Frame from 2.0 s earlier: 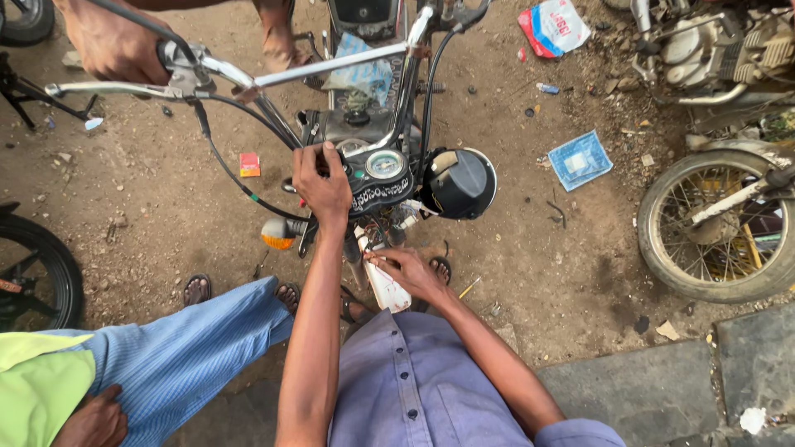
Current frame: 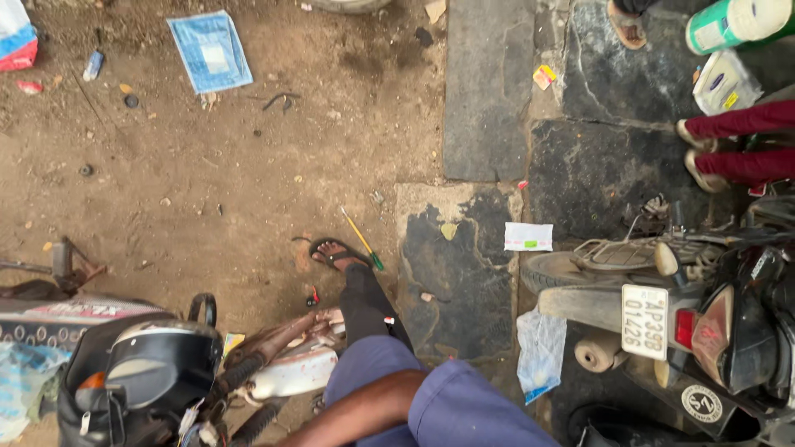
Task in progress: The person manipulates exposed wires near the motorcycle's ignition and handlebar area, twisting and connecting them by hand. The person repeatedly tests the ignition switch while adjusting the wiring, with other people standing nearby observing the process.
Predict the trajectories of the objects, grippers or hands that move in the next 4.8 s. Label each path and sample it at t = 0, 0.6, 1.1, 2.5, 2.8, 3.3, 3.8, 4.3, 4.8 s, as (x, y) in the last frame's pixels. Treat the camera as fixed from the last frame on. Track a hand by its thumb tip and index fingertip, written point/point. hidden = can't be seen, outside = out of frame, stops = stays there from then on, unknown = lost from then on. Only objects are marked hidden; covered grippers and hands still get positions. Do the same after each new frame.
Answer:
red ignition wires with connector: hidden outside outside outside outside outside outside (276, 446) (265, 421)

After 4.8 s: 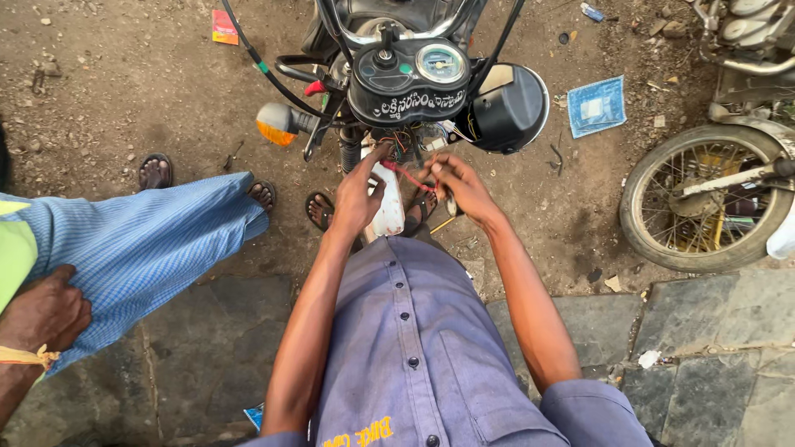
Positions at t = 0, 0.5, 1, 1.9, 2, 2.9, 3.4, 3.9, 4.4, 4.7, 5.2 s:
red ignition wires with connector: (407, 176) (416, 174) (411, 176) (413, 168) (412, 176) (386, 181) (381, 172) (368, 174) (399, 154) (399, 158) (396, 185)
black ignition key: (386, 46) (386, 46) (386, 46) (386, 46) (386, 46) (386, 46) (372, 33) (367, 35) (373, 35) (370, 73) (353, 89)
left hand: (380, 184)/(382, 147) (391, 176)/(389, 147) (365, 179)/(365, 148) (390, 151)/(396, 158) (387, 154)/(396, 157) (383, 204)/(389, 176) (381, 36)/(387, 16) (391, 28)/(359, 28) (374, 40)/(389, 7) (348, 80)/(360, 64) (341, 97)/(348, 87)
right hand: (431, 166)/(422, 163) (441, 160)/(432, 155) (434, 160)/(423, 159) (443, 156)/(438, 152) (435, 169)/(427, 162) (396, 193)/(392, 183) (393, 183)/(388, 174) (376, 181)/(370, 176) (408, 161)/(401, 148) (408, 158)/(397, 150) (412, 183)/(398, 180)

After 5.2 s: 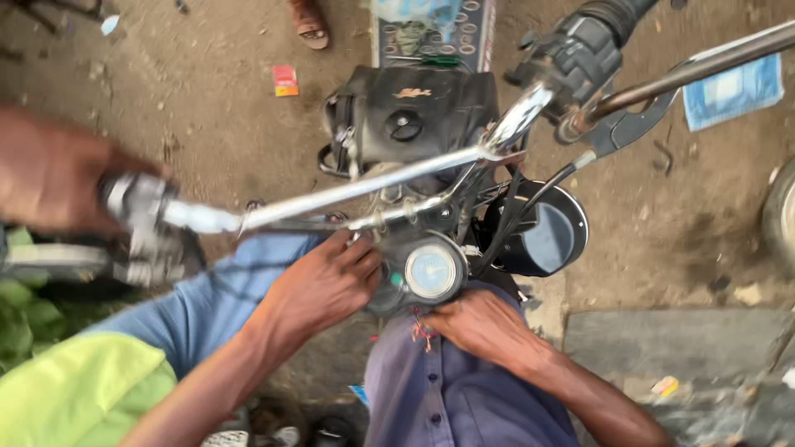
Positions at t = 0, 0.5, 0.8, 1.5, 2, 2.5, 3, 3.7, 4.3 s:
red ignition wires with connector: (422, 332) (427, 348) (426, 353) (426, 358) (429, 349) (427, 342) (418, 328) (414, 316) (415, 311)
black ignition key: (370, 262) (375, 280) hidden hidden hidden (378, 279) (364, 273) (358, 267) (354, 261)
left hand: (355, 288)/(363, 269) (352, 310)/(358, 296) (351, 316)/(365, 282) (340, 331)/(324, 294) (328, 325)/(350, 278) (339, 303)/(374, 275) (372, 270)/(343, 271) (366, 258)/(347, 256) (361, 247)/(348, 252)
right hand: (437, 331)/(425, 322) (452, 347)/(431, 335) (451, 349)/(428, 336) (450, 351)/(429, 339) (449, 345)/(435, 338) (443, 337)/(435, 330) (436, 325)/(424, 318) (426, 319)/(414, 308) (421, 311)/(416, 302)

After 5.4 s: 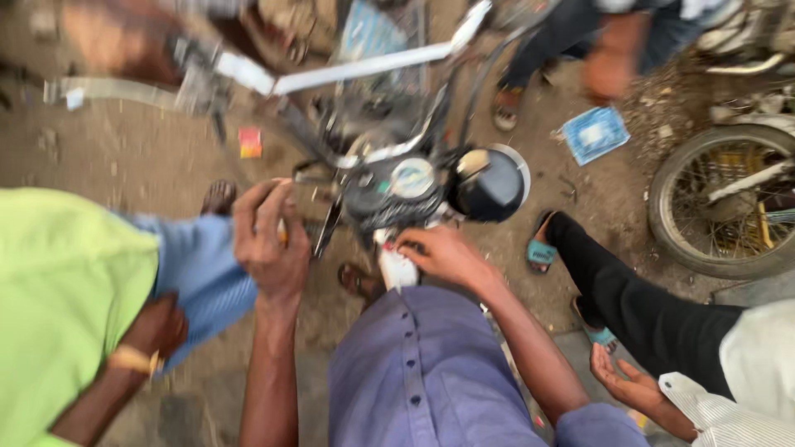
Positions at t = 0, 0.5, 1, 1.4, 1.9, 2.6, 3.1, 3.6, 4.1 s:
red ignition wires with connector: (391, 246) (386, 271) (395, 276) (387, 278) stops
left hand: (289, 205)/(289, 190) (384, 280)/(379, 261) (380, 292)/(384, 277) (381, 280)/(377, 279) (362, 225)/(353, 216) (365, 164)/(354, 149) (365, 164)/(354, 151) (368, 163)/(357, 151) (367, 162)/(351, 157)
right hand: (402, 255)/(398, 247) (394, 276)/(391, 267) (414, 291)/(390, 273) (389, 286)/(386, 275) (385, 283)/(382, 272) stops

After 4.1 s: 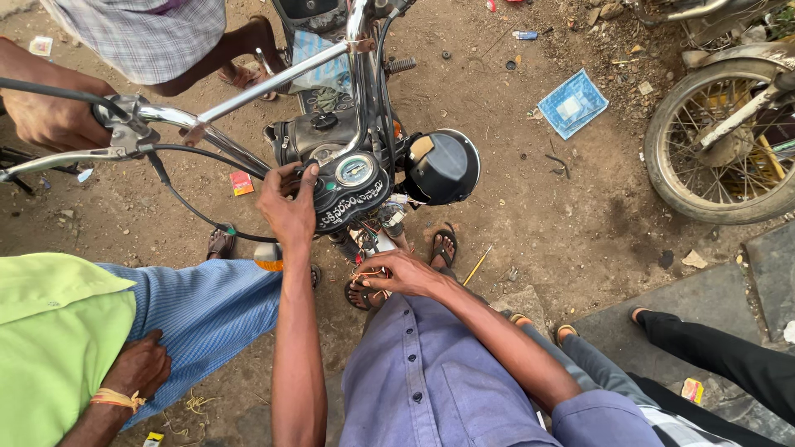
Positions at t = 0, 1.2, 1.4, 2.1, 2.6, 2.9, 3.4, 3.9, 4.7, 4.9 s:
left hand: (314, 168)/(299, 166) (310, 169)/(297, 169) (310, 170)/(298, 169) (279, 172)/(294, 173) (278, 170)/(292, 172) (277, 171)/(291, 170) (282, 167)/(291, 171) (283, 166)/(290, 172) (308, 171)/(296, 164) (308, 169)/(295, 162)

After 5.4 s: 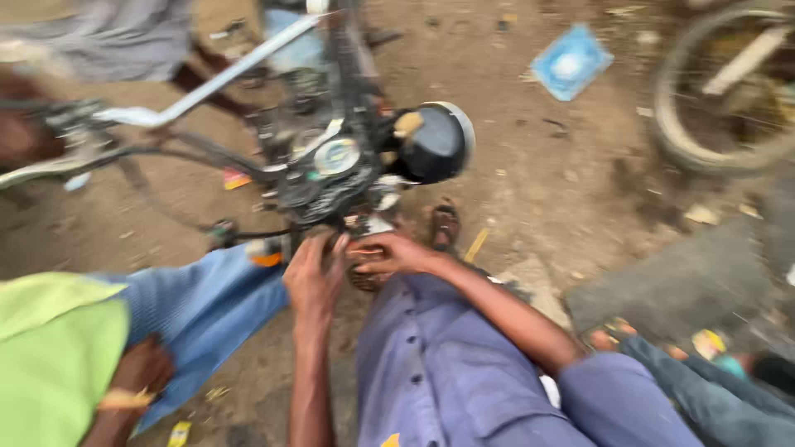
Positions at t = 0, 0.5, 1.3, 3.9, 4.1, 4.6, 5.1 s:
red ignition wires with connector: (356, 252) (361, 265) (351, 277) hidden hidden hidden hidden
left hand: (340, 238)/(328, 234) (353, 272)/(350, 271) (332, 283)/(341, 285) (198, 193)/(191, 181) (197, 190)/(187, 180) (148, 192)/(161, 189) (137, 237)/(142, 232)
right hand: (361, 269)/(351, 247) (370, 275)/(356, 265) (353, 283)/(348, 277) (464, 79)/(422, 82) (429, 118)/(401, 120) (408, 176)/(391, 157) (337, 357)/(325, 307)

